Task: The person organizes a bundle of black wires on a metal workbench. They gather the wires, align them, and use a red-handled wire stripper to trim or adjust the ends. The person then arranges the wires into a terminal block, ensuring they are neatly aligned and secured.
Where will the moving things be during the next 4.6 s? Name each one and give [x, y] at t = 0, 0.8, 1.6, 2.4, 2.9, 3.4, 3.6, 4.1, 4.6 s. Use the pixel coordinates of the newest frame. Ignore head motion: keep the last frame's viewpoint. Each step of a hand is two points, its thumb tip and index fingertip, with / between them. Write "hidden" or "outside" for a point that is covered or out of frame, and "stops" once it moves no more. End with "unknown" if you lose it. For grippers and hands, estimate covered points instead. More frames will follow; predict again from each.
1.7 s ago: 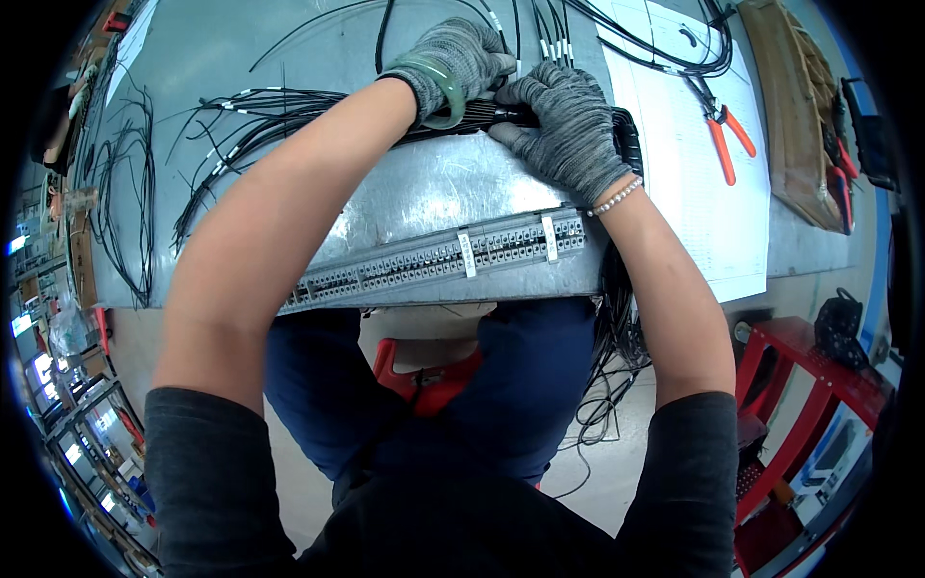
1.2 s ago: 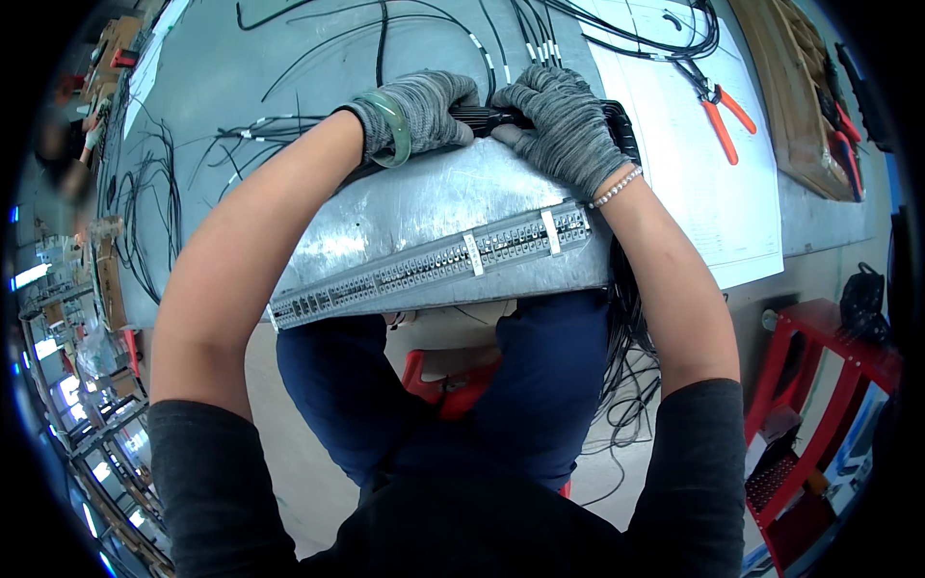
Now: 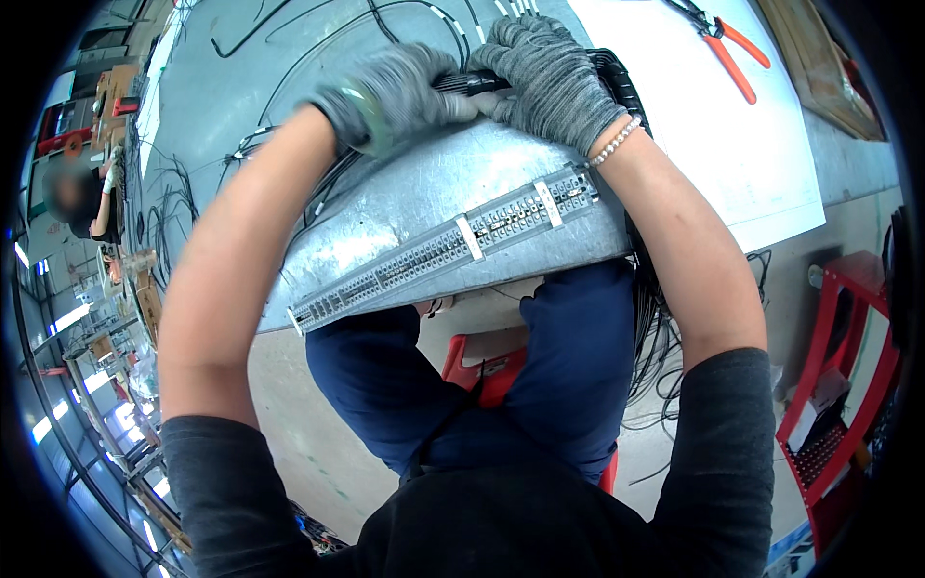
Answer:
bundle of black wires: [462, 84] [468, 101] [478, 95] [478, 95] [474, 97] [480, 95] [478, 96] stops
left hand: [481, 115]/[448, 89] [458, 92]/[438, 89] [467, 113]/[448, 90] stops
right hand: [475, 97]/[482, 59] [479, 82]/[476, 64] [436, 21]/[438, 21] [442, 17]/[460, 23] [412, 9]/[434, 16] [441, 38]/[461, 28] [436, 46]/[451, 49] [446, 24]/[460, 45] [443, 59]/[456, 20]

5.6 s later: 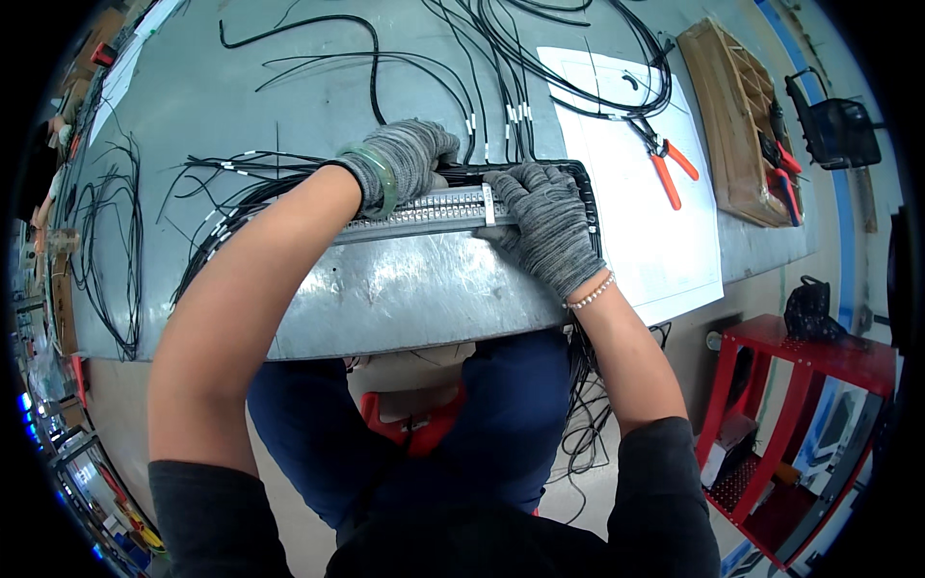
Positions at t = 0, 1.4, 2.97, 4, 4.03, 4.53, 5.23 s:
long grey terminal block rail: [415, 212] [411, 215] [416, 214] [416, 214] [416, 214] [384, 256] [415, 220]
left hand: [441, 186]/[442, 164] [460, 161]/[448, 165] [455, 176]/[446, 163] [460, 178]/[458, 158] [461, 177]/[459, 157] [462, 179]/[459, 155] [460, 176]/[450, 159]
right hand: [486, 231]/[494, 178] [484, 231]/[494, 179] [586, 233]/[600, 212] [526, 226]/[543, 182] [510, 228]/[526, 180] [444, 273]/[452, 227] [475, 226]/[482, 179]

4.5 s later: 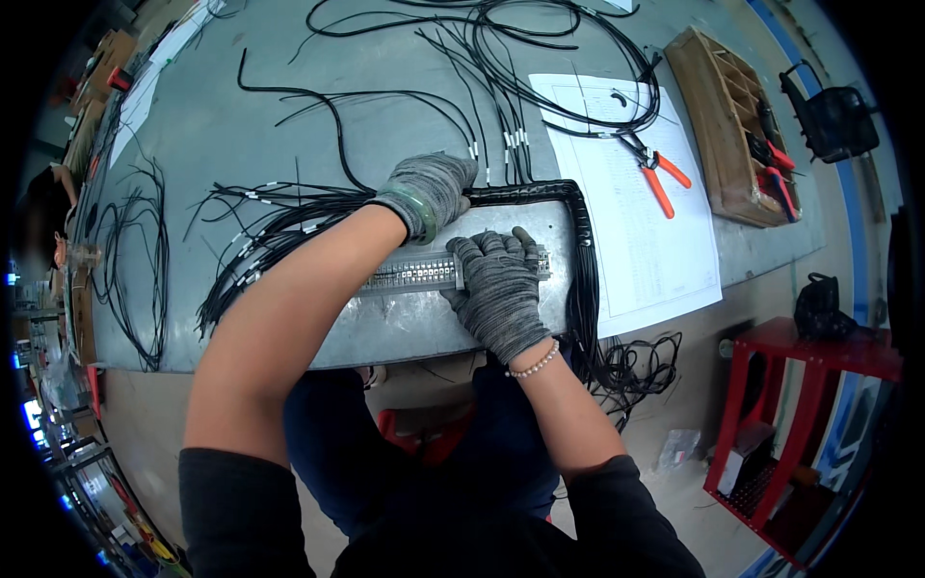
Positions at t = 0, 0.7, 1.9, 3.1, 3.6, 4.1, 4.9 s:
long grey terminal block rail: [397, 275] [425, 241] stops
right hand: [452, 288]/[457, 246] [478, 244]/[482, 202] [487, 247]/[495, 200] stops

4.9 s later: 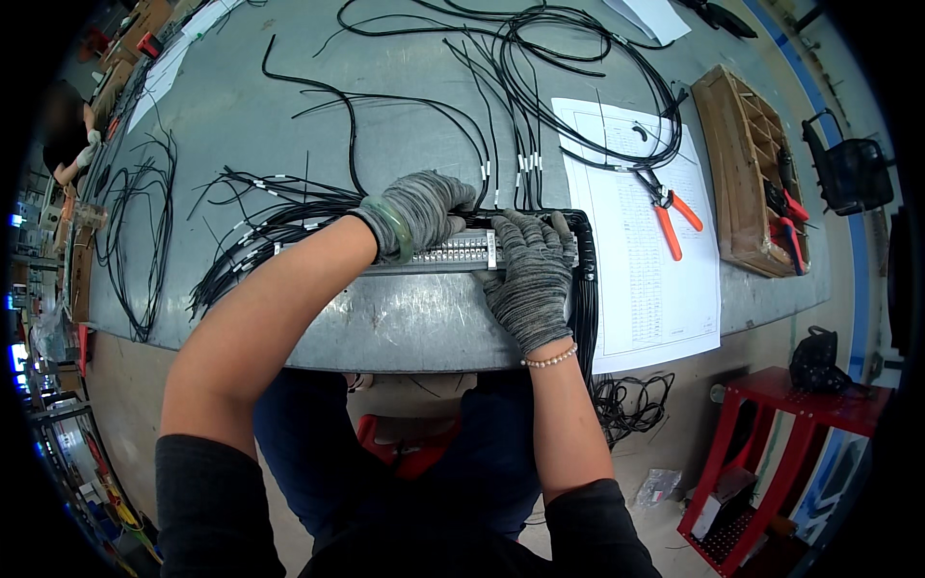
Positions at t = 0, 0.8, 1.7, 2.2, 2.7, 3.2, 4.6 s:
bundle of black wires: [480, 217] [479, 217] [473, 214] [457, 213] [443, 215] [471, 207] [488, 210]
long grey terminal block rail: [426, 251] [413, 287] [410, 303] stops
black spiral cable wrap: [337, 90] [337, 90] [337, 90] [293, 371] [426, 374] stops
left hand: [458, 224]/[460, 210] [458, 223]/[464, 208] [467, 227]/[444, 234] [203, 492]/[209, 481] [420, 220]/[423, 179] [448, 215]/[455, 192] [472, 216]/[471, 199]
right hand: [483, 269]/[500, 220] [482, 304]/[496, 257] [484, 221]/[487, 202] [481, 218]/[473, 197] [478, 219]/[470, 197] [487, 214]/[481, 193] [493, 162]/[492, 165]

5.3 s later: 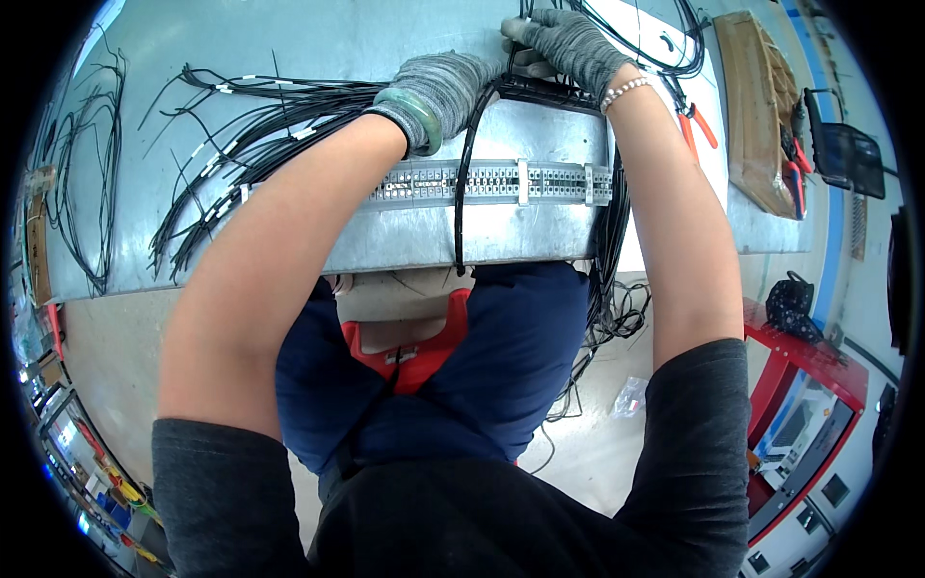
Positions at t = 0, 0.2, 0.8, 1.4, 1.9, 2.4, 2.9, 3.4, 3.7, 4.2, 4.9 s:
bundle of black wires: [512, 87] [516, 87] [516, 88] [509, 83] [507, 92] [518, 83] [505, 85] [529, 89] [517, 82] [503, 77] [479, 60]
black spiral cable wrap: [460, 263] [460, 263] [460, 263] [460, 263] [462, 266] [585, 233] [577, 253] [414, 254] [446, 241] [431, 231] [414, 217]
left hand: [493, 92]/[487, 75] [498, 92]/[494, 75] [500, 94]/[497, 75] [493, 91]/[493, 70] [499, 97]/[494, 74] [509, 69]/[503, 70] [509, 63]/[494, 75] [523, 97]/[502, 83] [501, 95]/[491, 76] [502, 94]/[489, 71] [464, 82]/[474, 55]
right hand: [501, 30]/[507, 37] [520, 9]/[511, 30] [525, 6]/[506, 25] [510, 20]/[515, 27] [479, 87]/[520, 66] [534, 61]/[548, 65] [527, 116]/[524, 106] [417, 328]/[417, 278] [539, 86]/[541, 71] [520, 91]/[522, 75] [489, 78]/[511, 66]

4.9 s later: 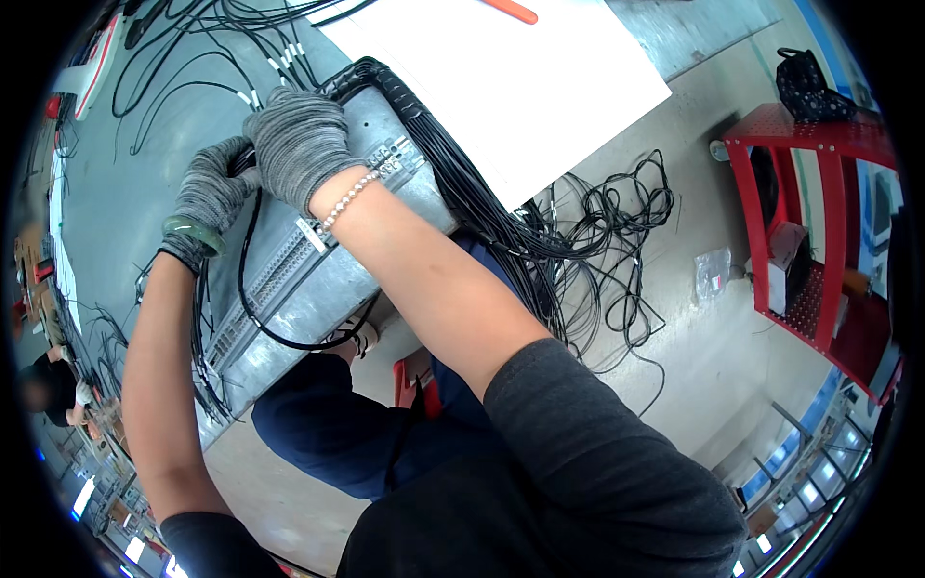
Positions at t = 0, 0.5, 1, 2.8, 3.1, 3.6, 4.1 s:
bundle of black wires: [249, 153] [245, 156] [251, 164] [246, 165] [229, 182] [264, 166] [286, 158]
black spiral cable wrap: [260, 327] [252, 339] [254, 331] hidden hidden [130, 243] [142, 241]
left hand: [260, 173]/[256, 142] [238, 171]/[241, 143] [242, 182]/[252, 160] unknown
right hand: [253, 168]/[267, 134] [252, 171]/[261, 132] [260, 164]/[251, 133] [261, 158]/[252, 123] [245, 162]/[238, 139] [273, 150]/[263, 139] [294, 168]/[285, 145]

